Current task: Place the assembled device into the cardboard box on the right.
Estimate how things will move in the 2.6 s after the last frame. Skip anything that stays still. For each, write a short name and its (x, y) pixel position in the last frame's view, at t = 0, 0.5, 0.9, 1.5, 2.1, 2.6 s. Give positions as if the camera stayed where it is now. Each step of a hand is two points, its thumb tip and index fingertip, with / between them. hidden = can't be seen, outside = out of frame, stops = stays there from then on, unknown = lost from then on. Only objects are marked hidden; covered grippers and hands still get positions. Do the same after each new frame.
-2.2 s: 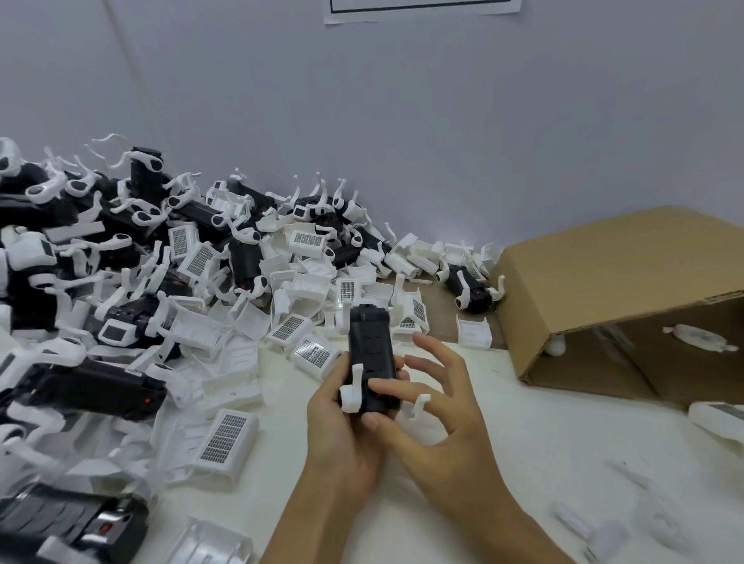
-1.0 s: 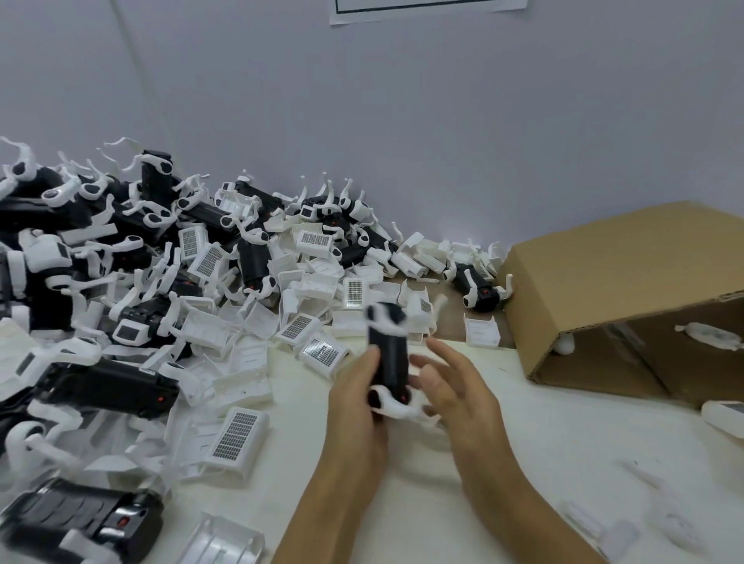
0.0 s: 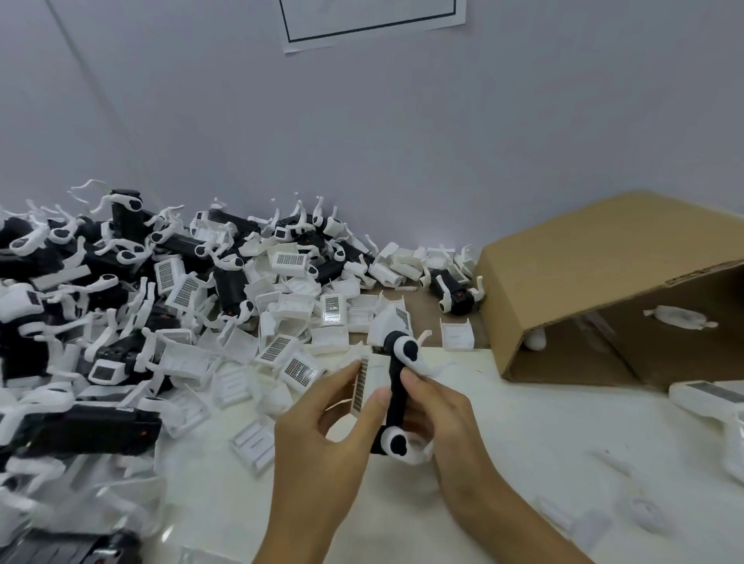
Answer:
black and white toy robot dog body: (398, 390) (390, 388) (393, 388) (382, 410) (373, 411) (374, 390)
white grille cover: (366, 386) (312, 376) (351, 371) (368, 417) (353, 410) (375, 400)
left hand: (389, 396)/(373, 361) (338, 366)/(325, 323) (379, 381)/(325, 330) (353, 371)/(361, 431) (345, 365)/(383, 368) (374, 378)/(374, 360)
right hand: (403, 372)/(375, 374) (401, 368)/(381, 365) (402, 369)/(382, 363) (389, 381)/(367, 388) (375, 386)/(385, 428) (392, 380)/(364, 395)

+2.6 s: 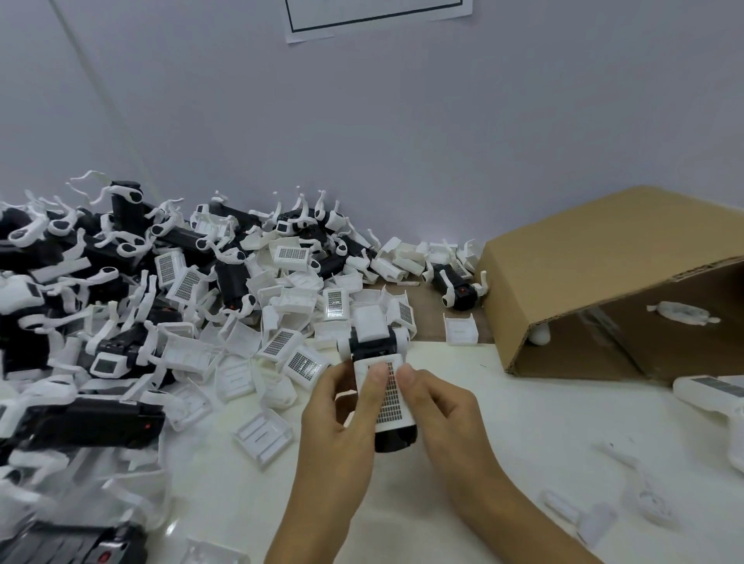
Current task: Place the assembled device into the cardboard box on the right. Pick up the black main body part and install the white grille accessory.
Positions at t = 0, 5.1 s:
black and white toy robot dog body: (91, 423) (443, 415)
right hand: (399, 374)/(370, 390) (441, 395)/(462, 436)

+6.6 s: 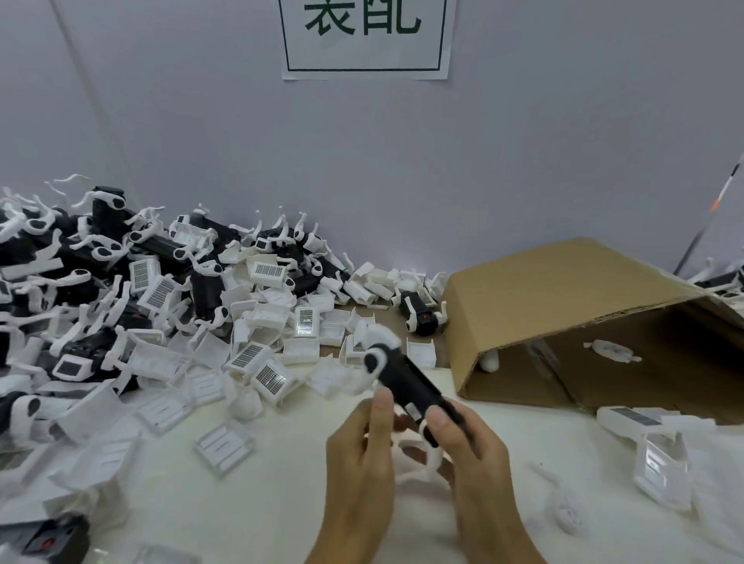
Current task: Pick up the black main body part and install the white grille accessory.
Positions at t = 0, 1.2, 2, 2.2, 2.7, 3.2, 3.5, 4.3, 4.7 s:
black and white toy robot dog body: (413, 390) (420, 432) (374, 393) (373, 391) (373, 392) (368, 392) (412, 413) (417, 413) (429, 404)
white grille cover: (223, 448) (223, 448) (223, 448) (223, 448) (223, 448) (223, 448) (223, 448) (351, 411) (394, 433)
left hand: (390, 385)/(417, 426) (409, 455)/(401, 400) (358, 384)/(404, 389) (357, 385)/(404, 390) (358, 384)/(400, 386) (353, 381)/(391, 385) (397, 396)/(402, 403) (340, 384)/(348, 371) (370, 388)/(409, 398)
right hand: (422, 421)/(414, 401) (405, 429)/(428, 403) (373, 459)/(373, 438) (373, 456)/(378, 442) (369, 456)/(373, 424) (379, 435)/(376, 431) (405, 414)/(393, 403) (418, 415)/(397, 410) (424, 402)/(401, 399)

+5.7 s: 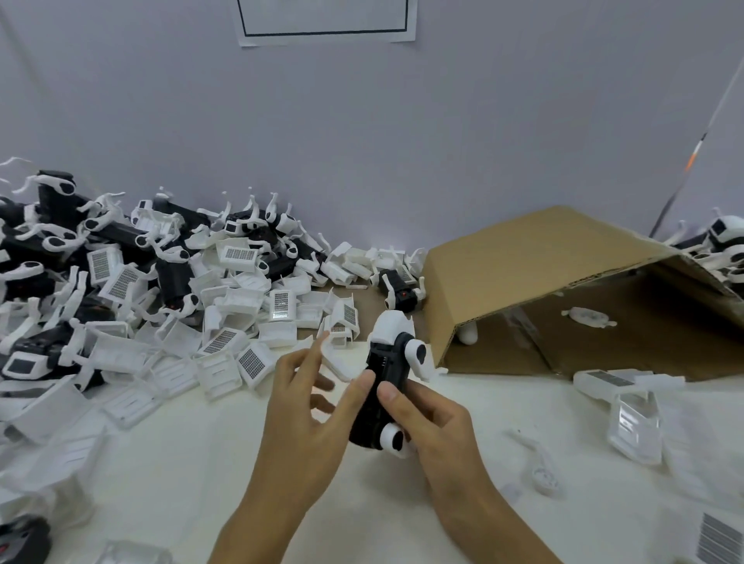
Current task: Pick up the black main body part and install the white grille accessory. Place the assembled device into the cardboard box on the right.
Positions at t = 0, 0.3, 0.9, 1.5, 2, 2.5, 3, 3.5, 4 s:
black and white toy robot dog body: (384, 386) (381, 385) (368, 396) (379, 391) (381, 394) (373, 387) (386, 392) outside hidden
white grille cover: (338, 363) (327, 364) (350, 396) (384, 399) (382, 399) (370, 389) (380, 390) outside hidden
left hand: (368, 378)/(350, 332) (338, 354)/(299, 331) (371, 370)/(383, 389) (370, 372)/(385, 368) (392, 375)/(386, 370) (370, 377)/(374, 361) (340, 351)/(378, 366) (388, 396)/(405, 397) (365, 380)/(381, 381)
right hand: (380, 392)/(369, 378) (392, 381)/(364, 380) (376, 388)/(351, 396) (394, 380)/(375, 365) (395, 382)/(371, 379) (379, 386)/(374, 359) (381, 414)/(406, 412) outside (409, 299)/(398, 304)

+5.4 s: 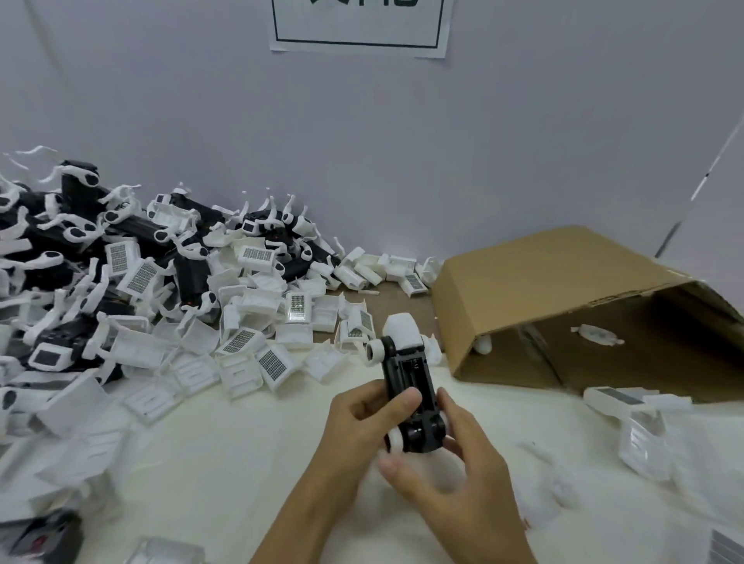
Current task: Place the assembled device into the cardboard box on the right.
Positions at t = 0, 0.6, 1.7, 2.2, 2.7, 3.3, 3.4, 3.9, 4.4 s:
black and white toy robot dog body: (410, 386) (425, 403) (418, 400) (392, 388) stops
left hand: (421, 390)/(424, 387) (434, 407)/(434, 394) (431, 421)/(413, 390) (386, 372)/(430, 389) (380, 375)/(426, 390) (382, 374)/(425, 388) (382, 373)/(419, 383) (381, 381)/(420, 381) (379, 379)/(412, 376)
right hand: (377, 463)/(420, 386) (400, 468)/(432, 397) (483, 399)/(469, 370) (378, 483)/(395, 425) (389, 455)/(401, 436) (390, 455)/(404, 441) (390, 455)/(402, 438) (393, 455)/(401, 442) (391, 453)/(406, 408)

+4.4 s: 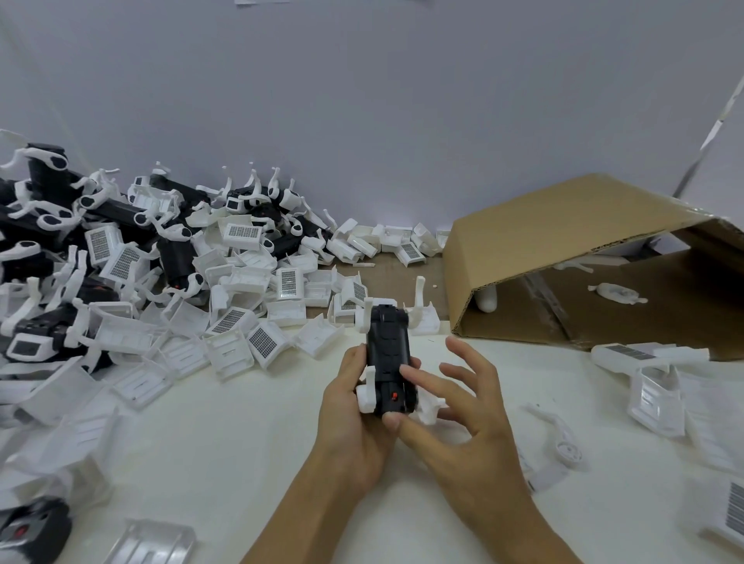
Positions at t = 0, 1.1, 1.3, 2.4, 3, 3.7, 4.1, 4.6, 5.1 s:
black and white toy robot dog body: (391, 358) (390, 359) (386, 358) (435, 379) (436, 377) (436, 366) (437, 366) (434, 373) (425, 379)
white grille cover: (266, 342) (266, 342) (266, 342) (315, 348) (355, 381) (422, 357) (420, 362) (430, 397) (426, 383)
white grille cover: hidden hidden hidden (276, 335) (319, 362) stops
left hand: (371, 349)/(406, 344) (367, 343)/(408, 347) (373, 341)/(395, 340) (317, 379)/(305, 329) (377, 381)/(371, 345) (432, 377)/(427, 339) (428, 374)/(427, 355) (472, 415)/(450, 367) (415, 362)/(435, 359)
right hand: (383, 423)/(395, 375) (378, 424)/(386, 385) (423, 390)/(426, 348) (445, 379)/(430, 360) (445, 374)/(432, 365) (441, 368)/(432, 344) (455, 371)/(434, 344) (429, 373)/(417, 372) (439, 373)/(418, 363)

